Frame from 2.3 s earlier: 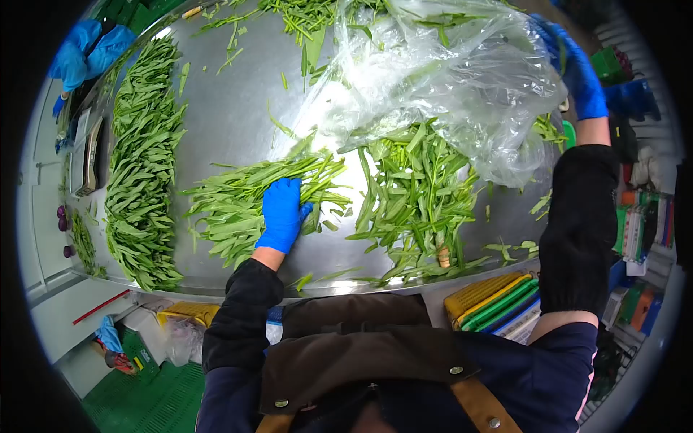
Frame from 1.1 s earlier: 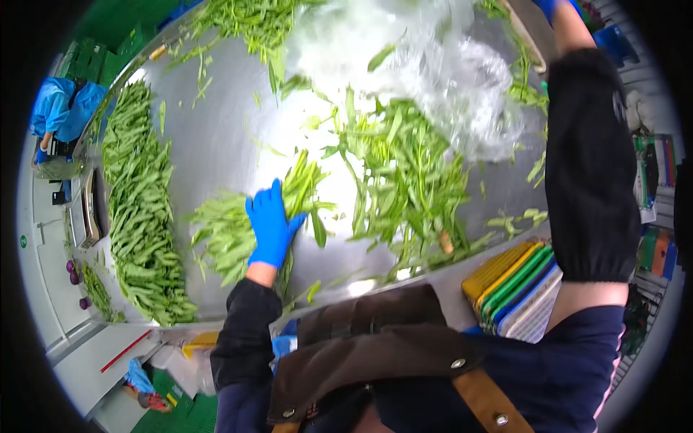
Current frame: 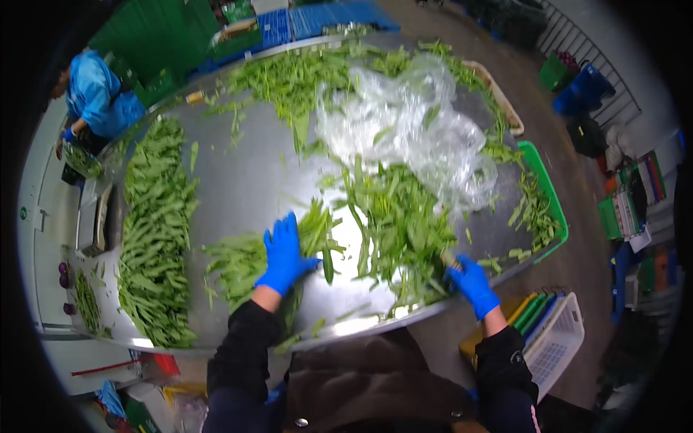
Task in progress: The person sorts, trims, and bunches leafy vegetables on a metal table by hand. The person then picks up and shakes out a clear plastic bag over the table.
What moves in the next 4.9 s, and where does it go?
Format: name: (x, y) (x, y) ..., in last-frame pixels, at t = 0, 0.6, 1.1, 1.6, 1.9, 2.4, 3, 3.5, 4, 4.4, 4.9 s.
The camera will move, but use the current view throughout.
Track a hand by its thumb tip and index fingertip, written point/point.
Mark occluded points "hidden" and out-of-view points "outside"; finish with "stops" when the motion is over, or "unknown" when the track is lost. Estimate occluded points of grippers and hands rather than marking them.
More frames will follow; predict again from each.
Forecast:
bunch of water spinach: (271, 254) (274, 252) (271, 256) (268, 254) (267, 259) (276, 263) (276, 258) (270, 262) (262, 266) (265, 260) (277, 260)
curved knife with wooden handle: (446, 258) (357, 230) (330, 240) (339, 258) (371, 293) stops
left hand: (318, 263)/(291, 215) (324, 246)/(303, 210) (319, 240)/(307, 221) (311, 237)/(306, 224) (324, 244)/(304, 214) (264, 251)/(253, 227) (248, 245)/(246, 228) (238, 281)/(234, 264) (232, 291)/(220, 272) (288, 273)/(268, 247) (262, 259)/(239, 229)
right hand: (447, 271)/(451, 261) (359, 251)/(368, 240) (333, 253)/(342, 246) (343, 272)/(350, 265) (374, 306)/(382, 295) (302, 280)/(310, 287) (293, 282)/(304, 290) (271, 285)/(269, 279) (269, 269)/(269, 270) (297, 230)/(292, 236) (310, 279)/(311, 288)

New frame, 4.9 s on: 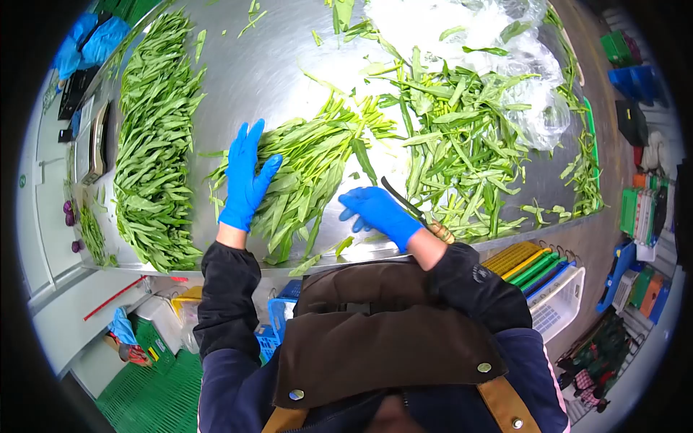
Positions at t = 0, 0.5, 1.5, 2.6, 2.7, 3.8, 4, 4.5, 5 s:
bunch of water spinach: (303, 168) (304, 152) (302, 173) (306, 203) (306, 203) (316, 195) (315, 196) (310, 200) (312, 176)
left hand: (283, 166)/(253, 127) (295, 188)/(268, 143) (254, 187)/(288, 144) (258, 196)/(274, 172) (253, 197)/(270, 176) (274, 188)/(297, 170) (268, 188)/(293, 165) (265, 195)/(279, 162) (275, 198)/(241, 145)
right hand: (344, 195)/(342, 204) (304, 182)/(300, 196) (381, 145)/(387, 126) (405, 126)/(390, 124) (467, 114)/(456, 102) (366, 136)/(363, 140) (442, 91)/(421, 92) (457, 98)/(434, 88) (438, 102)/(418, 109)

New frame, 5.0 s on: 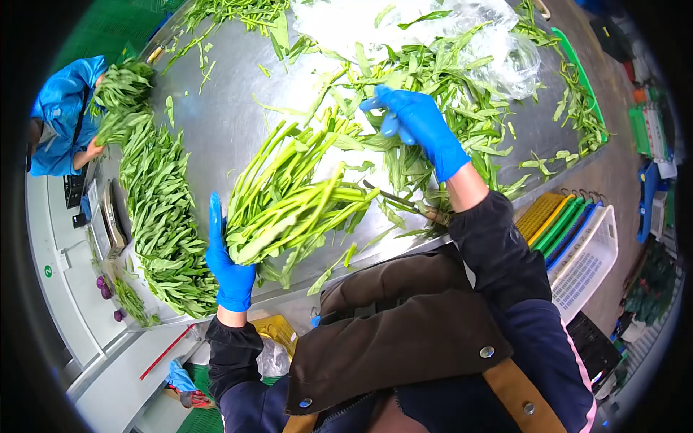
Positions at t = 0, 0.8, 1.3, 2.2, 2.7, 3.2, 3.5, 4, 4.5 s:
bunch of water spinach: (284, 206) (279, 206) (292, 206) (262, 184) (270, 193) (270, 201) (262, 199) (248, 203) (237, 203)
left hand: (258, 234)/(214, 200) (255, 231)/(212, 203) (261, 234)/(214, 202) (244, 211)/(201, 187) (256, 219)/(217, 180) (264, 222)/(225, 181) (259, 234)/(225, 190) (260, 244)/(252, 216) (247, 245)/(238, 213)
right hand: (376, 95)/(362, 109) (330, 129)/(356, 139) (329, 114)/(328, 131) (301, 184)/(297, 187) (312, 157)/(270, 140) (304, 179)/(277, 138) (356, 143)/(343, 129) (356, 122)/(368, 112) (362, 128)/(365, 122)

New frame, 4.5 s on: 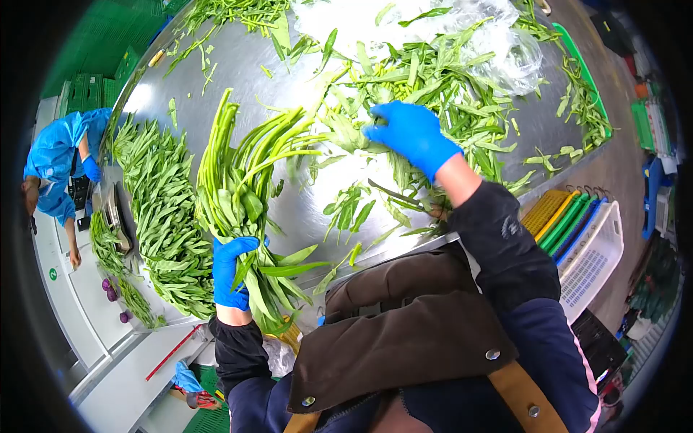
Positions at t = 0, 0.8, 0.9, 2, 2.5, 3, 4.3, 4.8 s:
bunch of water spinach: (240, 204) (252, 203) (253, 202) (272, 210) (269, 211) (262, 214) (199, 244) (223, 231)
left hand: (251, 246)/(242, 213) (263, 247)/(252, 208) (264, 249)/(252, 207) (281, 252)/(272, 211) (273, 254)/(264, 210) (264, 259)/(262, 217) (212, 292)/(221, 252) (238, 273)/(223, 235)
right hand: (365, 126)/(367, 120) (322, 118)/(337, 124) (318, 105)/(323, 107) (302, 169)/(302, 163) (359, 79)/(363, 60) (348, 79)/(334, 86) (329, 225)/(325, 223) (234, 109)/(224, 69)

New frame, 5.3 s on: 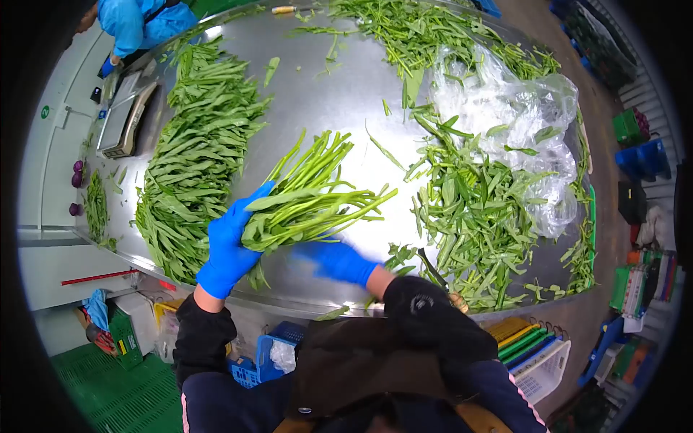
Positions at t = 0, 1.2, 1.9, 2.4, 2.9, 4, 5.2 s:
bunch of water spinach: (287, 213) (312, 201) (288, 187) (286, 193) (322, 220) (300, 208) (322, 202)
left hand: (272, 231)/(269, 189) (289, 206)/(303, 168) (329, 247)/(325, 232) (331, 237)/(322, 215) (347, 264)/(348, 253) (309, 262)/(313, 255) (353, 245)/(357, 234)
right hand: (316, 259)/(300, 244) (418, 179)/(424, 158) (333, 162)/(334, 149) (340, 222)/(336, 215) (346, 279)/(345, 257) (376, 240)/(370, 236) (359, 243)/(365, 236)

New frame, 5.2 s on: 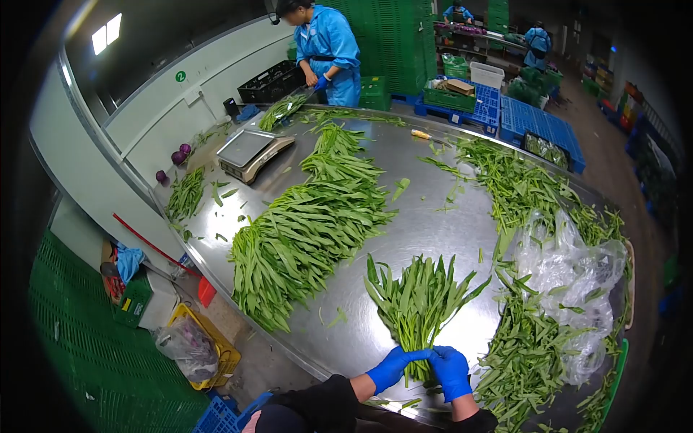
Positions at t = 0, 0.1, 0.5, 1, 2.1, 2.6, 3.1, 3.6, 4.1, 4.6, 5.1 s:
bunch of water spinach: (417, 314) (417, 314) (418, 311) (411, 305) (417, 282) (408, 309) stops
left hand: (426, 353)/(429, 347) (425, 354)/(429, 348) (423, 351)/(428, 345) (412, 341)/(416, 332) (372, 315)/(384, 297) (366, 323)/(377, 305) (376, 333)/(384, 315) stops
right hand: (430, 353)/(434, 351) (430, 352)/(435, 354) (430, 354)/(430, 349) (467, 337)/(472, 322) (436, 372)/(439, 350) (440, 374)/(442, 363) (411, 329)/(404, 319) (412, 324)/(410, 321) (465, 344)/(466, 337) (456, 293)/(462, 283) (473, 278)/(478, 275)

